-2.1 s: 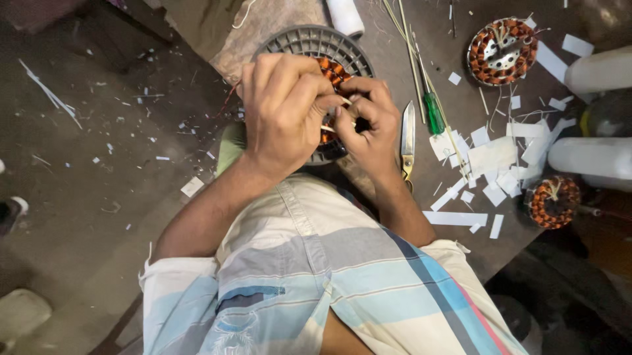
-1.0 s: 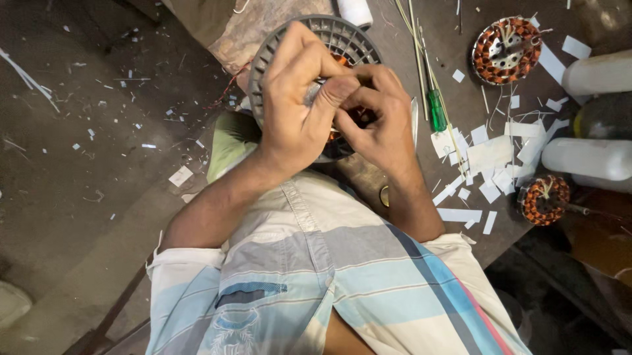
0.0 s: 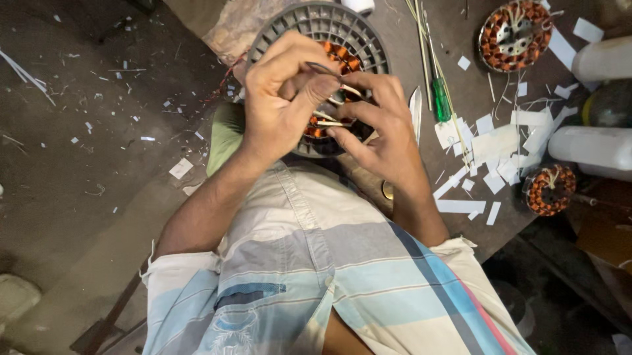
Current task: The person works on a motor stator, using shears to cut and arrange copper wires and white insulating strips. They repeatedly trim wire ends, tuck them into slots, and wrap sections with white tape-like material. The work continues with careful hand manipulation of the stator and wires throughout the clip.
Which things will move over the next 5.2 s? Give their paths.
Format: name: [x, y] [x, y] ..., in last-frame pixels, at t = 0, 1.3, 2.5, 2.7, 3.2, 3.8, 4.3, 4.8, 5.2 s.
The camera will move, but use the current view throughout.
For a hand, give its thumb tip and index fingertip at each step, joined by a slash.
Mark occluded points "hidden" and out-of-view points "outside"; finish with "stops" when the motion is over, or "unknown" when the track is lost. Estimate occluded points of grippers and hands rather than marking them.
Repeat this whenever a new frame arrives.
copper-wound stator with red and black leads: [322, 91] [342, 72] [336, 69] [337, 64] [338, 65] [349, 60] [345, 54] [322, 61] [387, 32]
left hand: [343, 80]/[336, 69] [330, 74]/[320, 66] [350, 58]/[325, 60] [354, 60]/[330, 60] [357, 64]/[332, 64] [350, 62]/[330, 61] [346, 99]/[359, 83] [362, 111]/[374, 80] [335, 72]/[344, 65]
right hand: [336, 132]/[344, 116] [326, 118]/[335, 99] [340, 103]/[347, 89] [334, 98]/[344, 81] [334, 103]/[340, 80] [331, 102]/[334, 75] [322, 117]/[336, 84] [331, 119]/[354, 76] [319, 119]/[339, 81]

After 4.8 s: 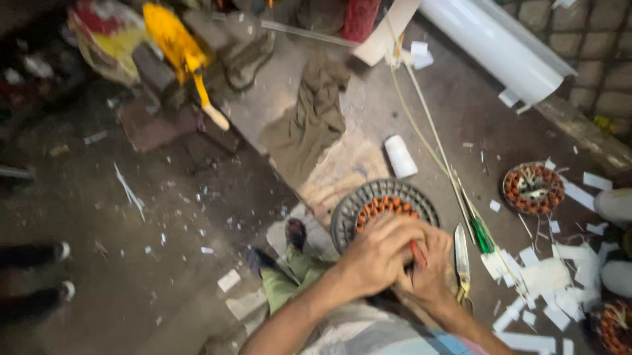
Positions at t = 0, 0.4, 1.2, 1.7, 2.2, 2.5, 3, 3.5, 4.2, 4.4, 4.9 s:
copper-wound stator with red and black leads: [387, 227] [383, 229] [372, 216] [377, 194] stops
white thread spool: [400, 157] [400, 157] [413, 172] [448, 257] [457, 275] [453, 274] [412, 310] [442, 288] [517, 222] [491, 214] [562, 214]
length of white thread: hidden hidden hidden hidden hidden hidden [374, 285] [373, 281] [416, 244] [404, 246] [464, 250]
left hand: [414, 255]/[420, 235] [393, 228]/[399, 224] [406, 260]/[369, 207] [437, 275]/[426, 229] [436, 291]/[443, 258] [432, 284]/[439, 263] [359, 256]/[354, 259] [318, 274]/[310, 275] [330, 289]/[324, 285] [318, 289]/[312, 290] [369, 300]/[363, 301]
right hand: [389, 257]/[405, 227] [380, 256]/[394, 230] [405, 186]/[428, 163] [466, 282]/[434, 237] [454, 283]/[478, 259] [439, 295]/[452, 256] [433, 330]/[402, 291] [454, 307]/[441, 271] [490, 232]/[502, 204] [477, 222]/[481, 198] [547, 215]/[575, 201]

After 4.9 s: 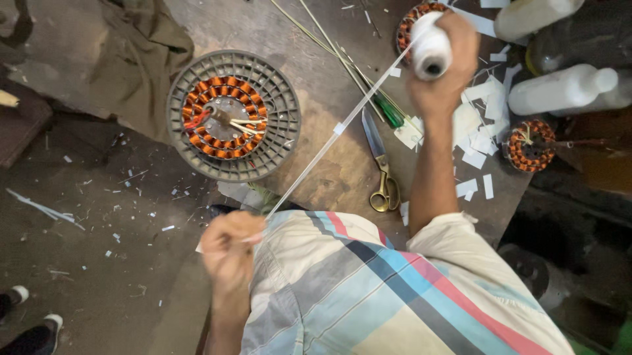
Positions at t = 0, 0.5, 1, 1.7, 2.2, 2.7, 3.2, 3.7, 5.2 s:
copper-wound stator with red and black leads: [224, 116] [224, 116] [224, 116] [224, 116] [224, 116] [224, 116] [224, 116] [224, 116] [260, 154]
white thread spool: [431, 46] [437, 27] [434, 28] stops
brass-handled shears: [381, 161] [381, 161] [381, 150] [383, 157] [416, 77] [384, 90] [349, 122] stops
length of white thread: [334, 136] [367, 108] [346, 101] [344, 100] [347, 115] [326, 186] [299, 188] [287, 133] hidden
left hand: [247, 236]/[244, 237] [323, 167]/[323, 169] [281, 165]/[279, 169] [275, 179]/[267, 163] [289, 201]/[284, 193] [292, 233]/[294, 225] [287, 228]/[281, 220] [274, 198]/[174, 164] [281, 192]/[234, 132]
right hand: [422, 53]/[440, 23] [422, 42]/[445, 3] [377, 197]/[377, 171] [388, 185]/[390, 188] [428, 73]/[417, 104] [380, 112]/[390, 124] [308, 229]/[287, 198] [271, 99]/[276, 97] [278, 162]/[267, 148]

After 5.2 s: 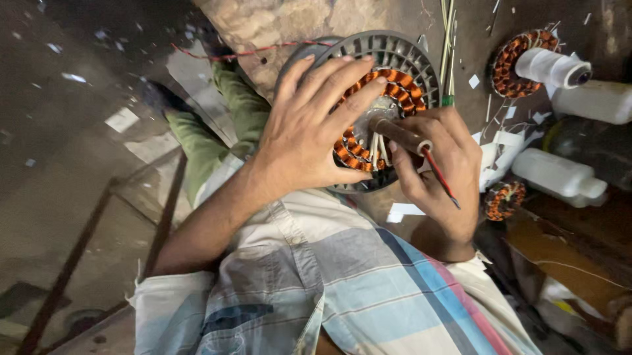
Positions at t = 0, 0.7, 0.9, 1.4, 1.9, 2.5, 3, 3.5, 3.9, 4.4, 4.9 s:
length of white thread: hidden hidden hidden hidden [405, 134] [363, 164] [363, 162] [379, 162] [389, 144] [377, 148] [390, 138]
left hand: [365, 171]/[378, 79] [362, 162]/[364, 103] [358, 136]/[353, 126] [361, 133]/[356, 123] [361, 148]/[357, 139] [360, 161]/[355, 151] [377, 160]/[380, 154] [389, 162]/[377, 156] [337, 170]/[332, 168] [340, 196]/[328, 190] [299, 183]/[307, 160]
right hand: [396, 144]/[398, 122] [384, 134]/[386, 122] [380, 134]/[380, 119] [388, 143]/[382, 123] [438, 168]/[453, 142] [410, 197]/[416, 190] [389, 137]/[387, 137] [402, 162]/[408, 163] [442, 160]/[438, 160] [435, 154]/[428, 161] [444, 94]/[441, 69]

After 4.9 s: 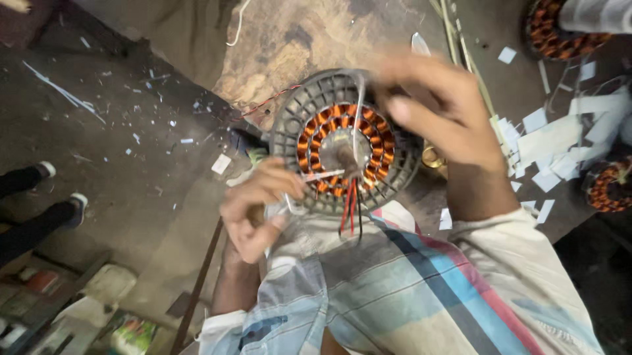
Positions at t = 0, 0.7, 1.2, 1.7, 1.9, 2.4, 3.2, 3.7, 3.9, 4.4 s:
copper-wound stator with red and black leads: [345, 150] [332, 138] [319, 143] [315, 142] [321, 144] [316, 144] [332, 156] stops
length of white thread: [351, 166] [311, 175] [305, 162] [305, 164] [330, 135] [310, 157] [322, 169] [332, 168] [324, 173] [335, 176]
left hand: [281, 220]/[278, 202] [238, 217]/[225, 196] [305, 185]/[283, 146] [339, 182]/[303, 146] [341, 181]/[302, 148] [339, 181]/[304, 153] [319, 186]/[314, 164] [317, 191]/[325, 176] [322, 195]/[323, 183] [328, 191]/[329, 181]
right hand: [394, 111]/[386, 86] [354, 138]/[353, 123] [341, 128]/[323, 118] [337, 132]/[338, 113] [378, 171]/[382, 164] [339, 127]/[341, 106] [310, 273]/[302, 260] [320, 201]/[322, 194] [341, 193]/[341, 188] [347, 197]/[353, 183]

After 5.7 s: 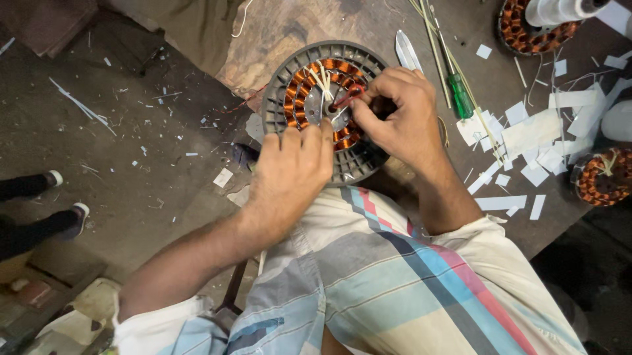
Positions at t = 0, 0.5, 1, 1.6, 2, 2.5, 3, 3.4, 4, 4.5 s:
length of white thread: [336, 116] [342, 122] [328, 139] [338, 126] [336, 119] [328, 122] [323, 127] [314, 124] [315, 109] [325, 132]
left hand: [313, 152]/[321, 118] [293, 180]/[316, 129] [305, 180]/[308, 164] [313, 170]/[314, 165] [321, 154]/[319, 156] [311, 136]/[314, 125] [304, 138]/[302, 134] [312, 136]/[313, 131] [314, 137]/[312, 131] [318, 135]/[320, 133]
right hand: [358, 103]/[374, 103] [375, 108]/[386, 110] [362, 140]/[369, 141] [372, 123]/[382, 130] [367, 120]/[377, 125] [361, 154]/[366, 155] [338, 175]/[340, 167] [318, 166]/[317, 163] [331, 111]/[329, 112] [328, 145]/[334, 141]

